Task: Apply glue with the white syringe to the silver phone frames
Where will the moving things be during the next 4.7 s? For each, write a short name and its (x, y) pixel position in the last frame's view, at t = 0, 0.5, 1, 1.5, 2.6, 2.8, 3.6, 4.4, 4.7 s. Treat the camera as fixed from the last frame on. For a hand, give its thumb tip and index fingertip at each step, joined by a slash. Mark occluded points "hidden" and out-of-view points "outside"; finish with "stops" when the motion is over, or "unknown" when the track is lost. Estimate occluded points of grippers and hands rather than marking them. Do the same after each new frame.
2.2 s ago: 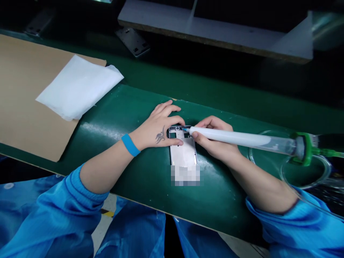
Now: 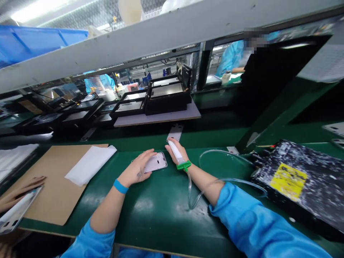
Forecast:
white glue syringe: (177, 153) (175, 172) (177, 167) (178, 169) (177, 168) (177, 168) (179, 167) stops
silver phone frame: (155, 163) (157, 176) (154, 188) stops
left hand: (149, 170)/(155, 152) (152, 170)/(146, 160) (156, 180)/(149, 171) stops
right hand: (166, 145)/(167, 138) (160, 165)/(158, 156) (156, 169)/(159, 167) (156, 172)/(159, 168) stops

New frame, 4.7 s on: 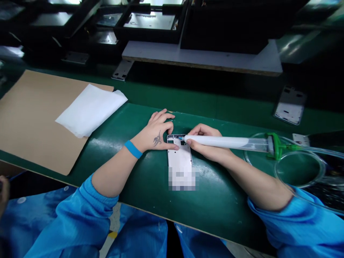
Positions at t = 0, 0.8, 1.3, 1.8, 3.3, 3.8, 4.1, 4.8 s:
white glue syringe: (230, 143) (227, 142) (227, 143) (227, 142) (233, 153) (215, 155) (239, 130) (215, 145)
silver phone frame: (180, 161) (180, 161) (181, 161) (180, 161) (181, 149) (238, 97) stops
silver phone frame: (123, 70) (123, 70) (123, 70) (123, 70) (123, 70) (123, 70) (169, 79) (182, 151)
left hand: (178, 152)/(168, 136) (178, 151)/(168, 136) (178, 152)/(168, 136) (179, 151)/(168, 136) (176, 129)/(166, 120) (171, 86)/(152, 73) (164, 97)/(152, 76) (178, 149)/(169, 126)
right hand: (184, 141)/(190, 138) (184, 141)/(190, 138) (185, 140)/(191, 137) (184, 139)/(190, 136) (192, 147)/(187, 124) (187, 143)/(187, 123) (216, 112)/(216, 100) (186, 133)/(189, 117)

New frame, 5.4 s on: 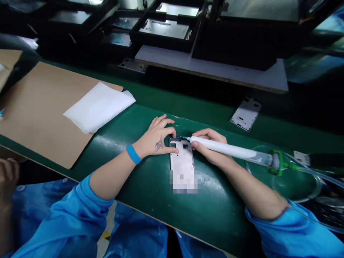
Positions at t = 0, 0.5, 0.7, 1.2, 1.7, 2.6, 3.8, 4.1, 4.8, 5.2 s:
white glue syringe: (233, 151) (226, 155) (225, 154) (241, 144) (241, 145) (224, 155) (227, 155) (229, 154) stops
right hand: (189, 142)/(193, 138) (186, 146)/(188, 142) (185, 146)/(188, 142) (204, 138)/(202, 138) (203, 136)/(203, 135) (186, 148)/(188, 141) (186, 149)/(189, 144) (186, 148)/(190, 144) (188, 147)/(193, 144) (189, 147)/(192, 143)

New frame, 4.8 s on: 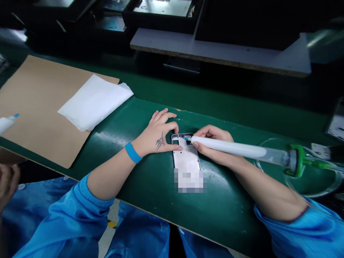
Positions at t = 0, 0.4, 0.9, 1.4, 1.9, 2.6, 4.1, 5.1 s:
white glue syringe: (241, 150) (241, 149) (241, 148) (236, 146) (242, 148) (234, 151) (219, 102) (236, 159)
silver phone frame: (187, 161) (187, 162) (187, 162) (187, 162) (188, 162) (189, 132) (319, 111) (319, 111)
silver phone frame: (182, 66) (182, 66) (182, 66) (182, 66) (182, 66) (182, 66) (211, 91) (173, 168)
left hand: (183, 152)/(175, 136) (184, 152)/(176, 136) (184, 152)/(176, 136) (184, 152)/(176, 136) (184, 152)/(176, 136) (168, 119)/(167, 116) (168, 124)/(167, 120) (178, 151)/(173, 134)
right hand: (191, 142)/(196, 139) (192, 142)/(196, 138) (192, 140)/(196, 137) (189, 141)/(192, 136) (191, 139)/(196, 136) (195, 135)/(198, 121) (208, 103)/(218, 83) (195, 147)/(194, 136)

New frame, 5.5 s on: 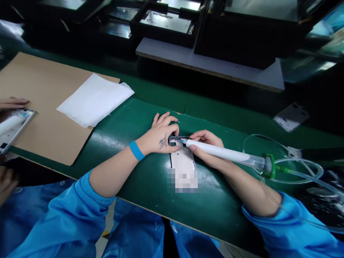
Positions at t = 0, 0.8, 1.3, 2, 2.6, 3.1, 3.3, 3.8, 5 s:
white glue syringe: (226, 154) (223, 153) (226, 153) (230, 153) (234, 153) (234, 152) (232, 152) (226, 151) (204, 144)
silver phone frame: (183, 163) (184, 163) (184, 162) (185, 162) (186, 161) (185, 162) (185, 162) (184, 163) (191, 126)
left hand: (179, 149)/(175, 138) (178, 148)/(176, 138) (179, 148)/(176, 138) (179, 148)/(175, 138) (181, 149)/(176, 138) (181, 149)/(176, 138) (180, 149)/(176, 138) (180, 149)/(177, 138) (161, 111)/(159, 108)
right hand: (189, 144)/(192, 139) (186, 144)/(189, 139) (187, 145)/(191, 141) (189, 144)/(194, 142) (190, 144)/(196, 141) (190, 142)/(195, 140) (190, 141)/(195, 139) (187, 143)/(191, 139) (188, 133)/(189, 120)

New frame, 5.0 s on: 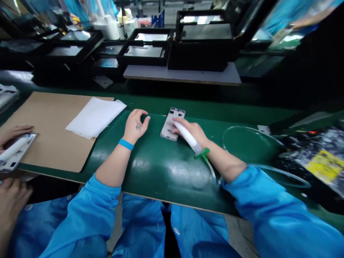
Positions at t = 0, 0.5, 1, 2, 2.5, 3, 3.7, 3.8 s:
white glue syringe: (188, 137) (205, 130) (196, 128) (184, 140) (185, 137) (187, 135) (199, 131) (194, 126)
silver phone frame: (173, 124) (229, 101) stops
silver phone frame: (103, 81) (103, 81) (103, 81) (103, 81) (127, 81) (153, 99) (158, 130) (153, 132)
left hand: (148, 117)/(147, 115) (151, 125)/(151, 122) (152, 120)/(149, 113) (133, 95)/(121, 90) (134, 89)/(117, 82) (146, 112)/(140, 97) (171, 147)/(167, 126) (173, 146)/(167, 124)
right hand: (173, 130)/(172, 120) (197, 122)/(198, 112) (195, 124)/(197, 113) (173, 134)/(173, 120) (175, 131)/(175, 118) (177, 131)/(177, 118) (185, 122)/(190, 112) (182, 120)/(188, 109)

